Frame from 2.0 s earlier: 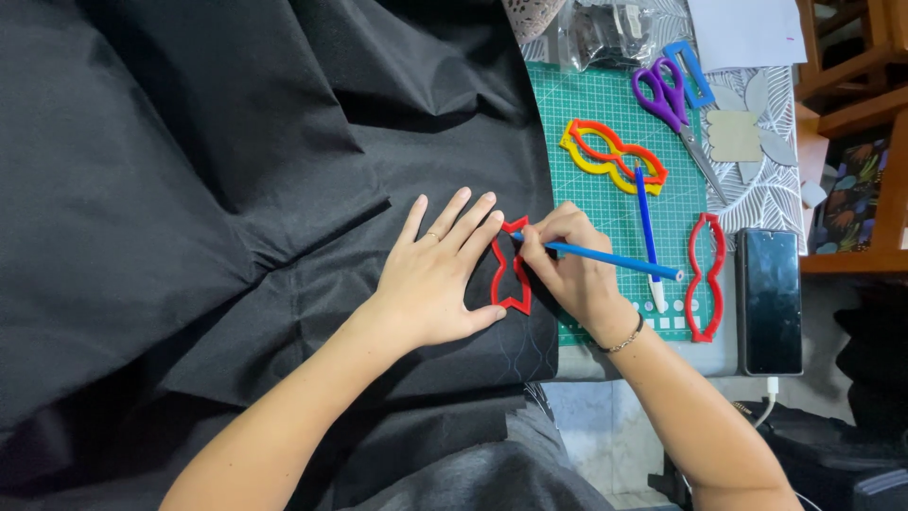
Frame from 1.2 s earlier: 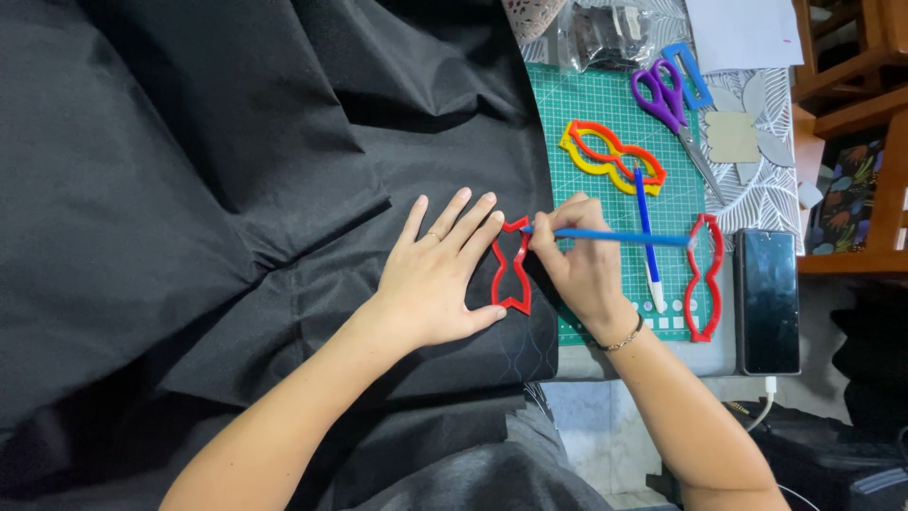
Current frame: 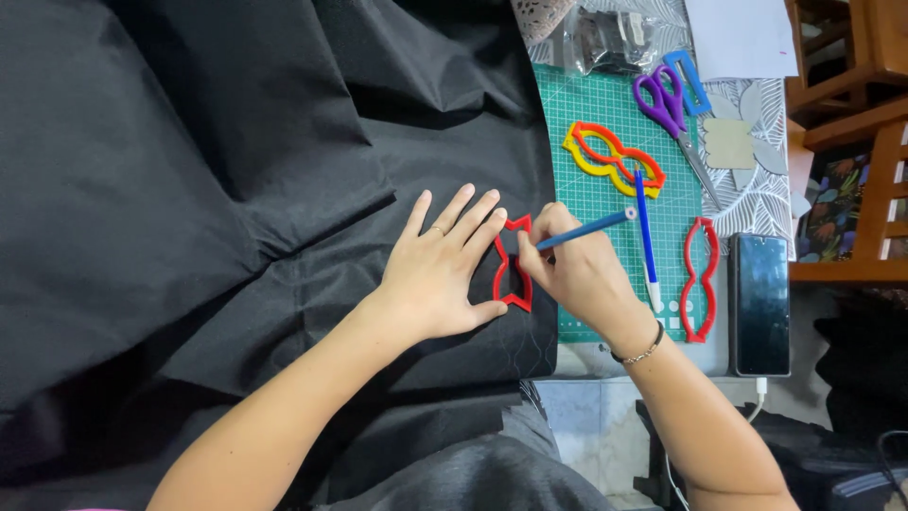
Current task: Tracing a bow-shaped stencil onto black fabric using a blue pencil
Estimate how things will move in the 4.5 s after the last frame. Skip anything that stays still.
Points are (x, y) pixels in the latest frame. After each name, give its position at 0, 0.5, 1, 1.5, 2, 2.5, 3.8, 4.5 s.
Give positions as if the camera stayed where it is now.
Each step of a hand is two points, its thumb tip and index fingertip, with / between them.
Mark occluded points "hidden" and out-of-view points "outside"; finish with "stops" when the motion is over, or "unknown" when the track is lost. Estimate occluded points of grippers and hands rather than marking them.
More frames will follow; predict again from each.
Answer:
light blue pencil: (582, 230) (585, 244) (585, 207) (589, 244) (594, 267) (599, 264) (599, 278) (601, 279)
right hand: (521, 238)/(540, 242) (518, 249)/(540, 250) (526, 210)/(546, 215) (519, 244)/(541, 246) (527, 272)/(549, 274) (527, 264)/(548, 266) (524, 282)/(548, 284) (528, 284)/(550, 284)

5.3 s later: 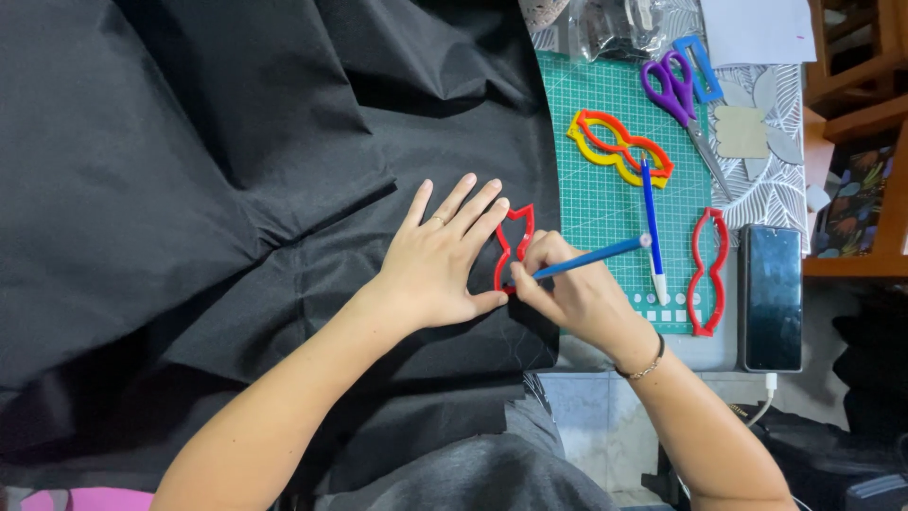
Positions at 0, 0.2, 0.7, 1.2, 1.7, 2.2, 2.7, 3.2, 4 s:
light blue pencil: (585, 260) (581, 261) (705, 266) (771, 365) (707, 395) (651, 402) (568, 390) (758, 314) (585, 326)
red bow stencil with notched ends: (515, 251) (517, 252) (516, 255) (459, 230) (458, 236) (460, 238) (521, 297) (723, 270) (733, 268)
black fabric: (281, 219) (281, 219) (281, 219) (281, 219) (281, 219) (281, 219) (281, 219) (281, 219) (291, 203)
left hand: (502, 304)/(504, 205) (502, 304)/(503, 205) (502, 305)/(504, 205) (463, 284)/(445, 177) (460, 286)/(449, 179) (472, 297)/(442, 184) (523, 327)/(564, 308) (419, 301)/(424, 286) (287, 309)/(232, 276)
right hand: (508, 274)/(531, 273) (510, 274)/(530, 272) (597, 251)/(617, 260) (700, 315)/(712, 332) (669, 329)/(693, 327) (639, 330)/(628, 314) (534, 339)/(538, 297) (747, 280)/(750, 279) (564, 290)/(573, 262)

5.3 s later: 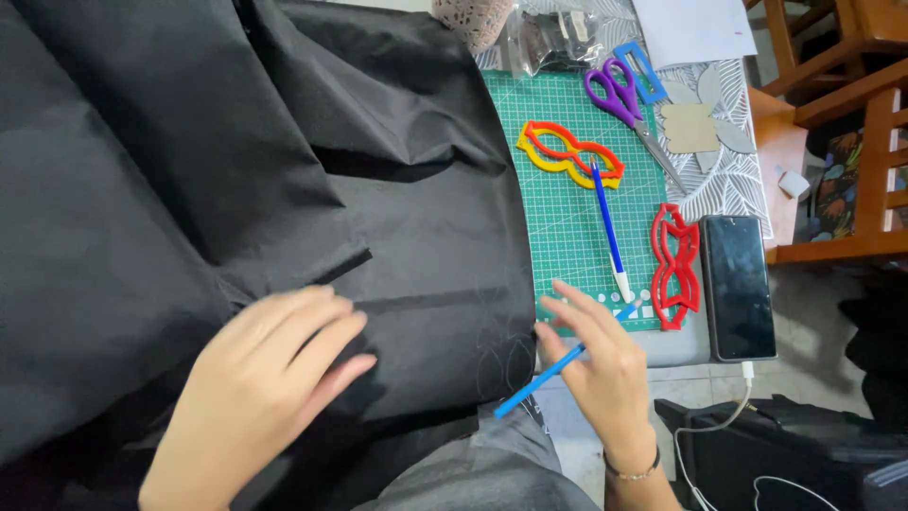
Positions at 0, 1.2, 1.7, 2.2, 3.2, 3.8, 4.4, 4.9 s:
light blue pencil: (567, 359) (538, 318) (535, 296) (482, 169) (512, 215) (648, 260) (618, 187) (625, 218)
orange bow stencil: (573, 149) (573, 149) (573, 149) (573, 149) (573, 149) (573, 149) (591, 157) (590, 169)
black fabric: (267, 270) (246, 253) (246, 244) (249, 244) (263, 232) (281, 227) stops
dark blue pen with white cap: (610, 233) (610, 233) (610, 233) (610, 233) (610, 233) (641, 248) (641, 257) (641, 257)
right hand: (540, 328)/(542, 304) (518, 286)/(513, 262) (517, 263)/(509, 245) (458, 153)/(459, 109) (480, 205)/(494, 153) (630, 243)/(643, 219) (580, 189)/(591, 148) (583, 212)/(602, 185)

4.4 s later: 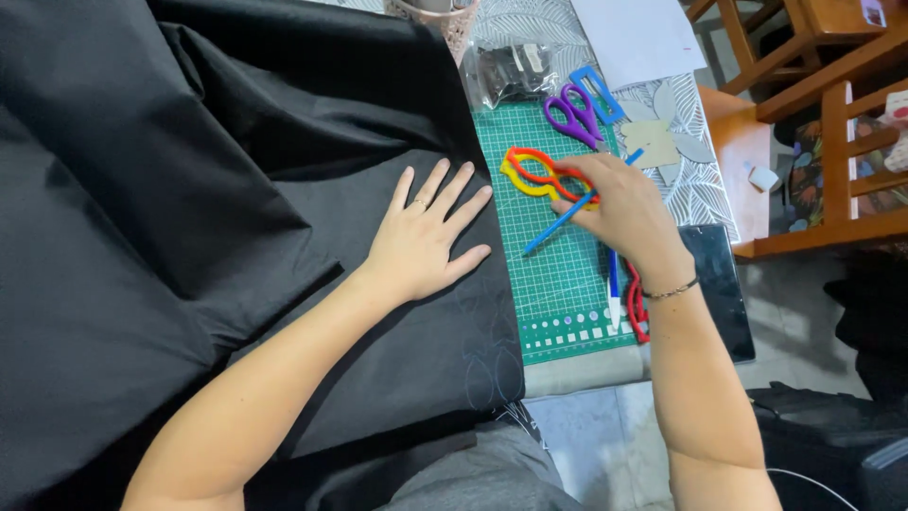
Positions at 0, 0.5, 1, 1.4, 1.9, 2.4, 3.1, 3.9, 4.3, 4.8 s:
light blue pencil: (583, 202) (591, 231) (504, 276) (523, 307) (531, 323) (538, 329) (529, 331) stops
orange bow stencil: (555, 175) (554, 187) (479, 226) (474, 225) (485, 224) (494, 228) (488, 221) stops
left hand: (488, 250)/(491, 190) (462, 227)/(474, 178) (464, 275)/(462, 178) (483, 283)/(459, 169) (487, 278)/(470, 174) (493, 277)/(479, 179) (490, 269)/(475, 173) stops
right hand: (547, 206)/(554, 166) (551, 228)/(567, 202) (477, 268)/(494, 245) (523, 284)/(496, 266) (525, 297)/(503, 282) (535, 300)/(508, 280) (525, 298)/(501, 273) stops

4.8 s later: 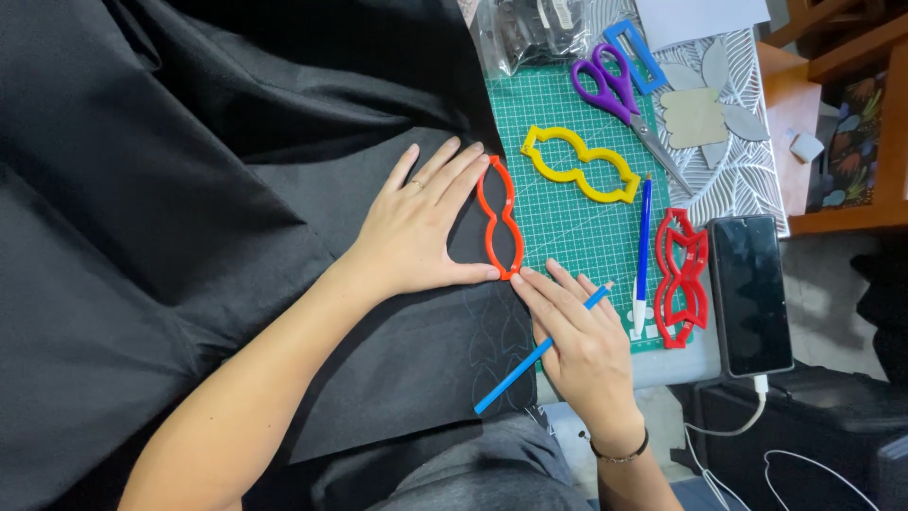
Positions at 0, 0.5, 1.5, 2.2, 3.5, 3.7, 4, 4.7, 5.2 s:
light blue pencil: (543, 348) (544, 347) (599, 146) (572, 156) (593, 186) (578, 173) (573, 147) (574, 170) (592, 188)
right hand: (543, 310)/(514, 280) (538, 310)/(512, 279) (516, 142)/(538, 148) (496, 152)/(516, 156) (509, 191)/(530, 198) (500, 182)/(520, 190) (494, 155)/(514, 161) (492, 174)/(512, 181) (507, 196)/(527, 203)

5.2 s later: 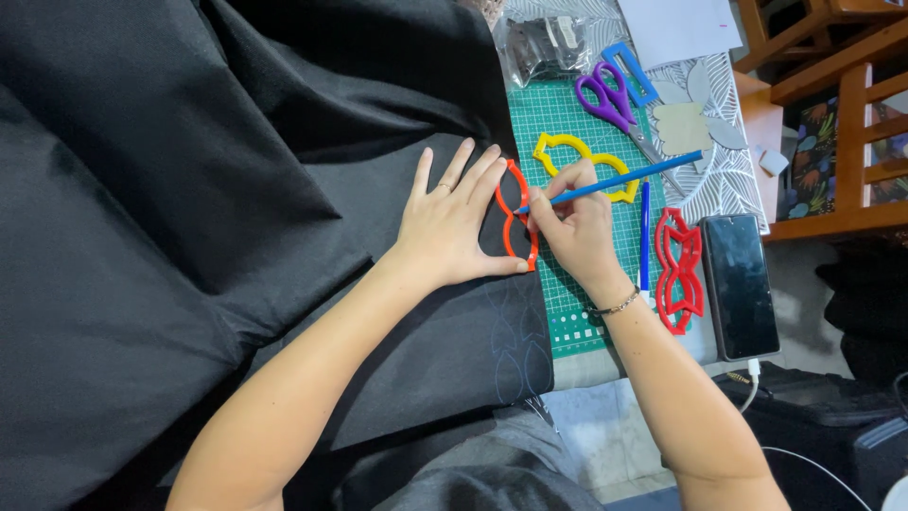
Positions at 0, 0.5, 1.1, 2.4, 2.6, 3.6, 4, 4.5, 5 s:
light blue pencil: (609, 183) (608, 187) (602, 206) (614, 220) (618, 220) (596, 186) (584, 194) (587, 204) (596, 193)
right hand: (531, 191)/(548, 198) (534, 193)/(552, 199) (528, 214)/(549, 218) (537, 236)/(558, 243) (540, 240)/(560, 247) (528, 230)/(552, 233) (522, 214)/(540, 210) (524, 240)/(548, 237) (528, 229)/(554, 230)

